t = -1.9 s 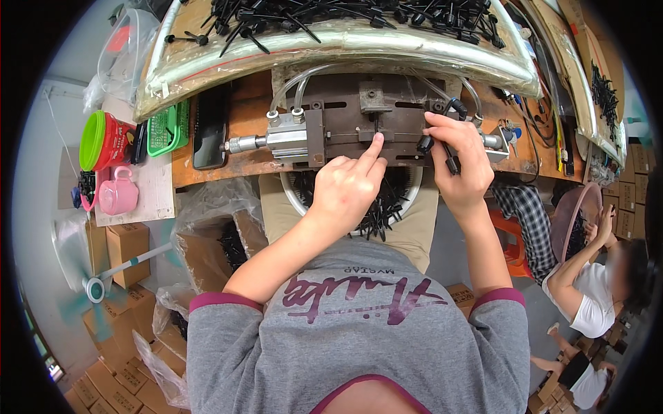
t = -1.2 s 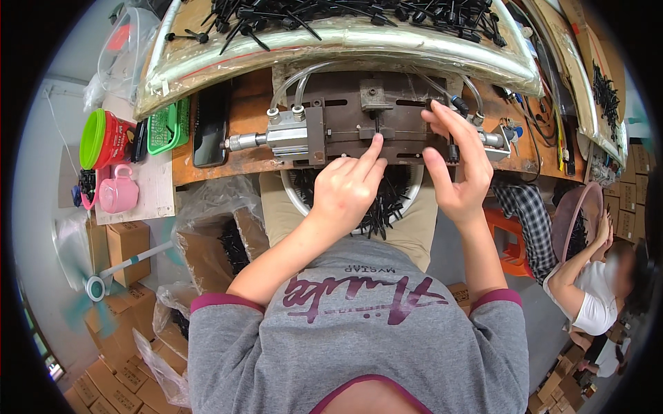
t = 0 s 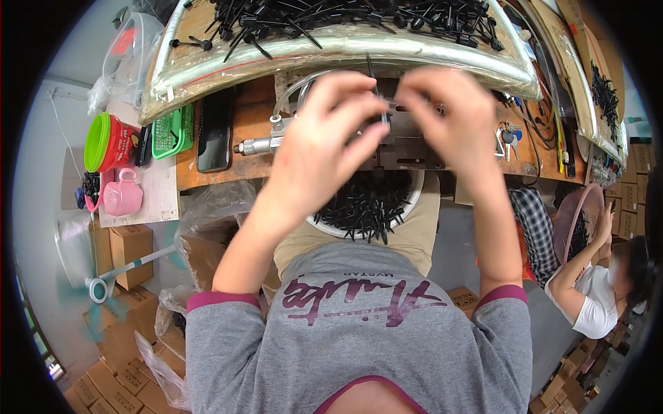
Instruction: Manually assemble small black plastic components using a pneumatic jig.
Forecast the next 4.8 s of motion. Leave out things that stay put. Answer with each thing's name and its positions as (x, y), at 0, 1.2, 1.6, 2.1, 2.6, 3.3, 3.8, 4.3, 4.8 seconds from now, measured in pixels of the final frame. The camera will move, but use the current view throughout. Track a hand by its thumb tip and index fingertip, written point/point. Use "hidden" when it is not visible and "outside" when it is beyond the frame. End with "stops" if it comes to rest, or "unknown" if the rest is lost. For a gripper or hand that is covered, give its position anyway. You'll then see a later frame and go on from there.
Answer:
black plastic stem with cap: (375, 88) (370, 137) (381, 126) hidden hidden hidden hidden hidden hidden
black plastic stem with cap: hidden hidden (414, 38) (379, 139) (380, 129) hidden hidden hidden hidden
black plastic stem with cap: hidden hidden hidden hidden hidden (362, 38) (389, 137) (379, 126) hidden
black plastic stem with cap: hidden hidden hidden hidden hidden hidden (413, 8) (450, 63) (379, 152)
left hand: (380, 128)/(382, 107) (382, 177)/(379, 157) (382, 183)/(382, 167) (381, 29)/(366, 14) (393, 26)/(371, 18) (369, 50)/(365, 32) (382, 169)/(388, 147) (376, 181)/(377, 169) (323, 16)/(314, 16)
right hand: (403, 97)/(410, 85) (418, 34)/(414, 17) (419, 54)/(414, 35) (395, 188)/(390, 172) (384, 183)/(388, 162) (385, 0)/outside (436, 29)/(428, 15) (471, 87)/(457, 63) (396, 183)/(398, 169)

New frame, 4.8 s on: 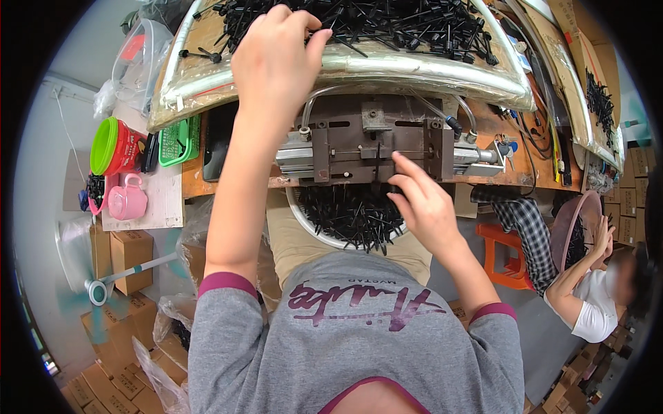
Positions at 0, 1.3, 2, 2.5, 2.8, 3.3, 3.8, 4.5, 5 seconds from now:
black plastic stem with cap: hidden (405, 15) (398, 181) (377, 144) hidden hidden hidden hidden hidden
black plastic stem with cap: hidden hidden (450, 102) (426, 149) (414, 172) (374, 142) (377, 163) hidden hidden
black plastic stem with cap: hidden hidden hidden hidden hidden hidden (395, 73) (376, 145) (374, 170)
black plastic stem with cap: hidden hidden hidden hidden hidden hidden hidden (353, 67) (347, 143)
left hand: (325, 38)/(317, 37) (373, 195)/(376, 181) (387, 200)/(395, 174) (378, 195)/(378, 181) (384, 150)/(377, 130) (338, 32)/(336, 25) (376, 29)/(385, 31) (335, 93)/(340, 71) (353, 181)/(350, 159)
right hand: (393, 195)/(395, 181) (409, 24)/(410, 10) (439, 130)/(424, 119) (445, 148)/(445, 129) (412, 183)/(416, 166) (385, 194)/(384, 185) (398, 98)/(405, 62) (382, 191)/(385, 190) (371, 139)/(378, 115)

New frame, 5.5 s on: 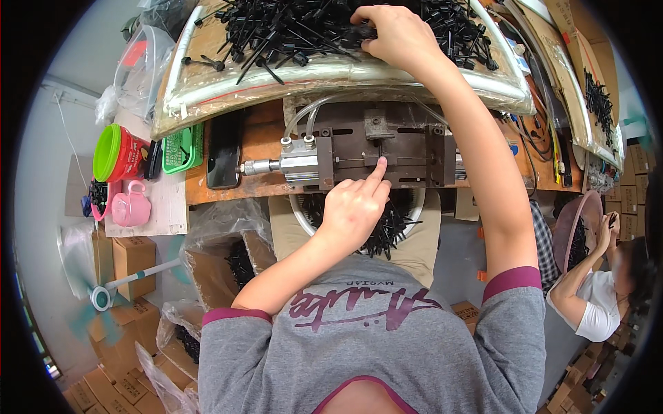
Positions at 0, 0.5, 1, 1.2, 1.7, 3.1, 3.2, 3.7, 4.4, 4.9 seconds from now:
black plastic stem with cap: hidden (448, 45) (387, 151) (381, 155) (382, 158) hidden hidden hidden hidden hidden
black plastic stem with cap: hidden hidden (451, 131) (446, 155) (412, 201) (405, 207) (403, 204) (380, 152) hidden hidden
black plastic stem with cap: hidden hidden (468, 146) (462, 171) (428, 217) hidden hidden (438, 183) (379, 156) (381, 170)
left hand: (380, 200)/(381, 188) (400, 166)/(395, 137) (387, 191)/(392, 169) (378, 205)/(381, 190) (404, 212)/(406, 186) (400, 223)/(405, 199) (397, 216)/(401, 196) (379, 203)/(382, 189) (357, 38)/(347, 25) (374, 123)/(381, 93)
right hand: (371, 37)/(364, 20) (433, 24)/(417, 20) (429, 127)/(417, 119) (436, 144)/(428, 124) (419, 189)/(412, 173) (397, 178)/(386, 141) (399, 175)/(386, 139) (414, 185)/(431, 144) (389, 207)/(384, 194) (400, 117)/(407, 98)

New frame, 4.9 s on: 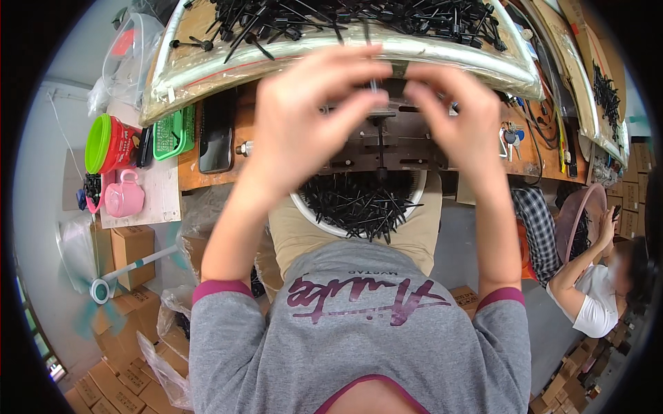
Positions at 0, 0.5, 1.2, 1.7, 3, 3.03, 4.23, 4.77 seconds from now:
black plastic stem with cap: (371, 67) (380, 131) hidden hidden hidden hidden hidden hidden
black plastic stem with cap: hidden hidden hidden hidden (371, 49) (368, 53) (384, 127) hidden
black plastic stem with cap: hidden hidden hidden hidden hidden hidden (446, 53) (379, 128)
left hand: (374, 99)/(382, 66) (380, 185)/(382, 173) (390, 17)/(397, 3) (395, 23)/(394, 10) (373, 77)/(373, 50) (369, 85)/(370, 54) (384, 183)/(385, 168) (373, 14)/(363, 5)
right hand: (403, 93)/(411, 73) (404, 23)/(400, 12) (387, 183)/(386, 171) (383, 172)/(386, 152) (391, 185)/(390, 172) (390, 184)/(388, 171) (433, 71)/(445, 53) (381, 181)/(386, 171)

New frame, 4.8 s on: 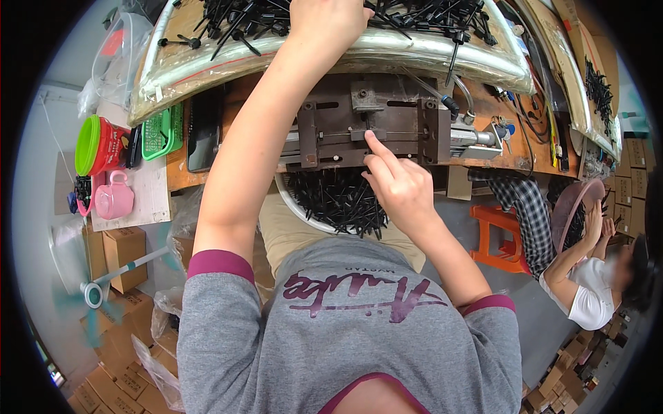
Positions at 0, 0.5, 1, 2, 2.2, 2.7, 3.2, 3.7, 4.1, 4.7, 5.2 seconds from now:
black plastic stem with cap: (455, 54) (455, 54) (443, 47) (368, 124) (370, 158) hidden hidden hidden hidden hidden hidden
black plastic stem with cap: hidden hidden hidden hidden (350, 78) (370, 127) (371, 123) (372, 130) hidden hidden hidden
black plastic stem with cap: hidden hidden hidden hidden hidden hidden hidden hidden hidden (362, 139) (371, 125)
black plastic stem with cap: hidden hidden hidden hidden hidden hidden hidden hidden outside (440, 83) (431, 147)
black plastic stem with cap: hidden hidden hidden hidden hidden hidden hidden hidden outside (493, 92) (460, 186)
left hand: (362, 11)/(351, 2) (378, 164)/(378, 143) (366, 180)/(367, 167) (321, 3)/outside (354, 113)/(359, 80) (368, 181)/(372, 166) (367, 177)/(370, 163) (376, 189)/(376, 173) (371, 80)/(358, 37) (364, 189)/(363, 169) (373, 180)/(375, 162)
right hand: (370, 176)/(374, 166) (449, 61)/(468, 57) (453, 59)/(459, 51) (373, 179)/(373, 162) (372, 129)/(382, 112) (379, 19)/(388, 4) (379, 13)/(378, 4) (399, 9)/outside outside (455, 84)/(449, 64) (430, 150)/(430, 133)

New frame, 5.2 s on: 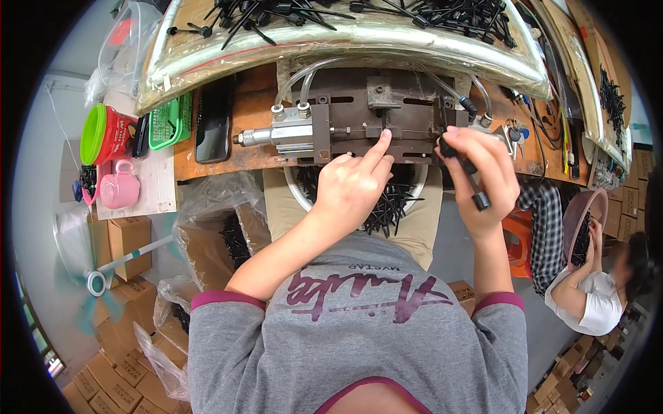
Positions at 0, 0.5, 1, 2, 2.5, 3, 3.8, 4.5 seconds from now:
black plastic stem with cap: (448, 148) (383, 140) (384, 133) hidden hidden hidden hidden hidden
black plastic stem with cap: (476, 190) (464, 190) (435, 191) (382, 123) hidden hidden hidden hidden
black plastic stem with cap: hidden hidden hidden (475, 156) (396, 151) hidden hidden hidden
black plastic stem with cap: hidden hidden hidden hidden hidden (399, 74) (382, 119) hidden
bunch of black plastic stems: hidden hidden hidden hidden hidden hidden (433, 4) (455, 43)
left hand: (386, 178)/(389, 160) (383, 185)/(384, 166) (394, 190)/(400, 162) (382, 177)/(384, 162) (424, 24)/(403, 12) (400, 116)/(407, 86) (380, 176)/(382, 162) (406, 94)/(397, 44)
right hand: (446, 152)/(449, 135) (435, 160)/(436, 147) (439, 156)/(437, 136) (438, 165)/(460, 134) (395, 184)/(395, 169) (388, 176)/(392, 163) (437, 12)/(431, 1) (427, 16)/(418, 30)

